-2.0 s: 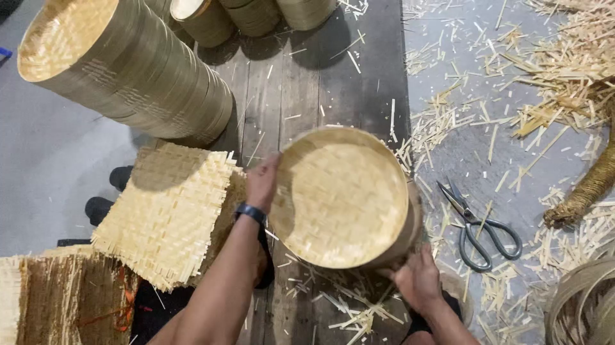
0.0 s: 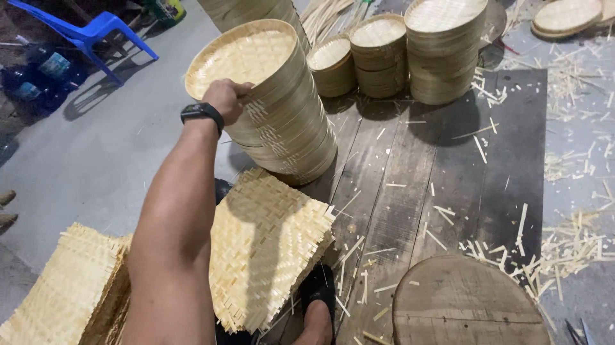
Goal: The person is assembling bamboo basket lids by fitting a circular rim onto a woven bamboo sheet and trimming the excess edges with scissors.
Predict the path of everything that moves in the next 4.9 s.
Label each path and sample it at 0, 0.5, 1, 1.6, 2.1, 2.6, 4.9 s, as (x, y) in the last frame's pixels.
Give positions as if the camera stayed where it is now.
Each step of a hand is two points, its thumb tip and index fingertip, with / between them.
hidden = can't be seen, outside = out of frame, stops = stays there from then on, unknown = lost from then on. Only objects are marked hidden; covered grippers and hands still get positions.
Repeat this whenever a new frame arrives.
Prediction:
round woven bamboo lid: (241, 60) (230, 105) stops
woven bamboo sheet: (264, 247) (248, 252) (361, 267) (448, 338) (448, 323) (449, 314) (429, 274)
left hand: (243, 100)/(249, 88) (295, 279)/(273, 245) (356, 331)/(360, 318) (377, 304)/(362, 295) (378, 302)/(368, 299) (382, 301)/(378, 289) outside/(445, 304)

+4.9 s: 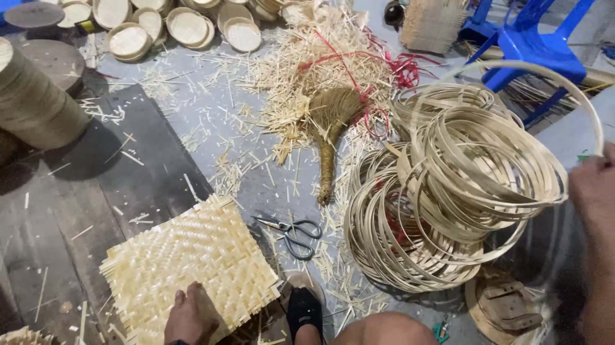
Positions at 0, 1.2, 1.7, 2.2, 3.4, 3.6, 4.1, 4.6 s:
woven bamboo sheet: (190, 273) (224, 271) (224, 271) (224, 271) (224, 271) (214, 265) (222, 281) (232, 299)
circular bamboo rim: (507, 134) (221, 253) (206, 273) (202, 275) (208, 280) (206, 271) (204, 276) (215, 289)
left hand: (216, 318)/(197, 282) (126, 295)/(141, 305) (141, 313)/(135, 309) (142, 320)/(139, 313) (150, 316)/(143, 313) (159, 255)/(147, 246) (178, 234)/(178, 234) (186, 234)/(181, 245)
right hand: (587, 159)/(581, 145) (287, 188)/(282, 208) (251, 235)/(252, 225) (246, 243)/(251, 233) (249, 248)/(253, 237) (204, 327)/(193, 284) (195, 260)/(194, 252) (210, 224)/(214, 229)

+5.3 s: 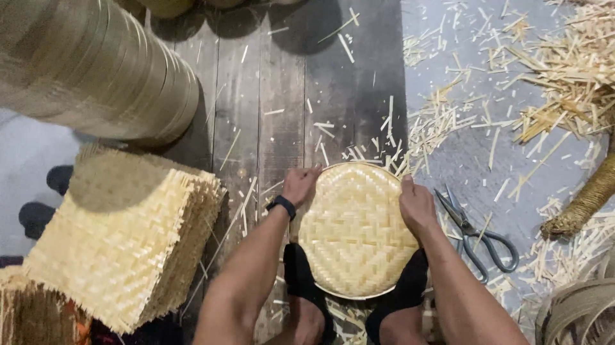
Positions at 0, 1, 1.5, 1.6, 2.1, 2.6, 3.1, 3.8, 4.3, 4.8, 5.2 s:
woven bamboo sheet: (357, 230) (346, 225) (363, 250) (365, 249) (370, 266) (359, 247) (359, 247) (359, 254) stops
circular bamboo rim: (357, 230) (346, 229) (363, 257) (365, 253) (371, 268) (360, 249) (360, 249) (360, 256) stops
round wooden mold: hidden hidden (365, 231) (365, 247) (371, 266) (362, 247) (362, 248) (360, 254) stops
metal scissors: (469, 230) (469, 230) (469, 230) (469, 230) (464, 234) (450, 267) (439, 252) (436, 232) (444, 233) stops
left hand: (320, 168)/(314, 177) (278, 206)/(285, 214) (244, 203)/(267, 192) (265, 213)/(294, 209) (399, 230)/(341, 217) (396, 259)/(388, 221) (394, 262)/(389, 222) (385, 279)/(393, 236) (366, 292)/(397, 259) (382, 293)/(375, 249) (389, 294)/(377, 246)
right hand: (408, 173)/(405, 192) (410, 250)/(418, 238) (471, 255)/(453, 232) (438, 252)/(426, 244) (469, 267)/(491, 252) (444, 288)/(463, 275) (438, 272)/(456, 264) (449, 251)/(459, 243) (455, 252)/(466, 246) (449, 254)/(464, 244) (446, 251)/(463, 245)

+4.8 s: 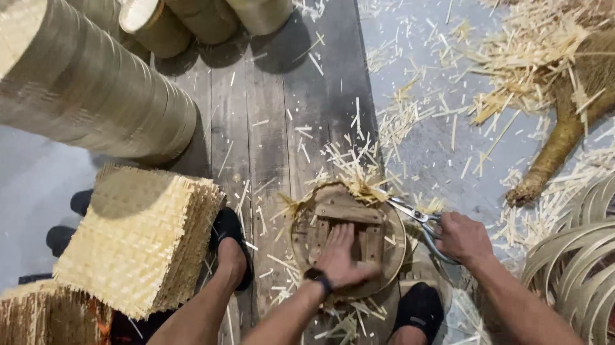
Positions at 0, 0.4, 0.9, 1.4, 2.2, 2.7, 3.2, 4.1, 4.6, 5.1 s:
metal scissors: (422, 218) (421, 217) (424, 218) (417, 215) (396, 211) (397, 208) (399, 212) (404, 215) stops
left hand: (370, 272)/(362, 235) (377, 275)/(363, 232) (359, 289)/(364, 244) (361, 269)/(359, 232) (375, 269)/(353, 216) (356, 274)/(363, 227) (380, 249)/(339, 222) (369, 277)/(354, 233) (346, 268)/(358, 243) (339, 273)/(359, 254)
right hand: (429, 234)/(443, 224) (426, 231)/(442, 225) (434, 228)/(445, 224) (427, 228)/(436, 221) (409, 223)/(421, 217) (412, 220)/(424, 217) (418, 225)/(427, 218) (425, 228)/(430, 217) (421, 232)/(430, 224) (419, 224)/(423, 215)

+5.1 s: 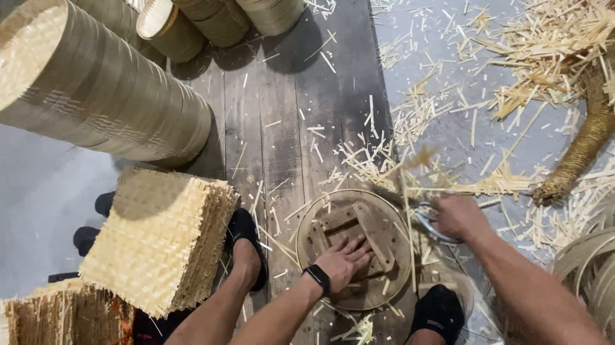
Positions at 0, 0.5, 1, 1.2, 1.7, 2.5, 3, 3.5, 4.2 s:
woven bamboo sheet: (354, 249) (359, 240) (359, 241) (356, 243) (355, 243) (358, 233) (356, 233) (384, 218) (334, 212)
circular bamboo rim: (354, 249) (359, 240) (359, 241) (356, 243) (355, 243) (358, 233) (356, 233) (385, 222) (334, 212)
round wooden mold: (354, 249) (359, 241) (360, 238) (356, 240) (354, 242) (357, 232) (355, 231) (397, 254) (389, 244)
metal scissors: (418, 208) (471, 197) (474, 202) stops
left hand: (350, 270)/(370, 251) (359, 185)/(359, 180) (375, 193)/(371, 192) (350, 180)/(348, 188) (312, 210)/(309, 209) (327, 267)/(328, 272) (327, 264)/(323, 261) (365, 255)/(351, 219) (281, 170)/(283, 178)
right hand: (431, 220)/(436, 210) (456, 227)/(480, 216) (401, 239)/(406, 242) (401, 257)/(413, 252) (407, 264)/(419, 256) (411, 256)/(413, 257) (413, 243)/(426, 229) (447, 217)/(415, 207) (448, 251)/(423, 242)

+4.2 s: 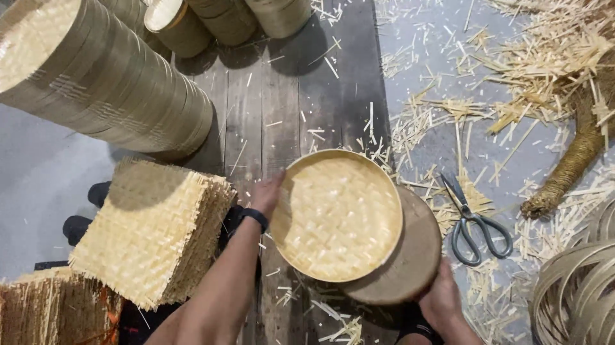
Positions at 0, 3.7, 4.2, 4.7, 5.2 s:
woven bamboo sheet: (335, 215) outside outside outside hidden
circular bamboo rim: (335, 215) outside outside outside hidden
round wooden mold: (389, 247) (323, 225) stops
woven bamboo sheet: (141, 232) (221, 190) (341, 228) (330, 223) (342, 229)
left hand: (282, 171)/(283, 179) (222, 259)/(228, 231) (285, 222)/(268, 216) (283, 220)/(277, 223) (331, 270)/(330, 273)
right hand: (442, 258)/(418, 249) (433, 241)/(419, 241) (402, 235)/(407, 233) (340, 244)/(347, 214) (328, 249)/(327, 217)

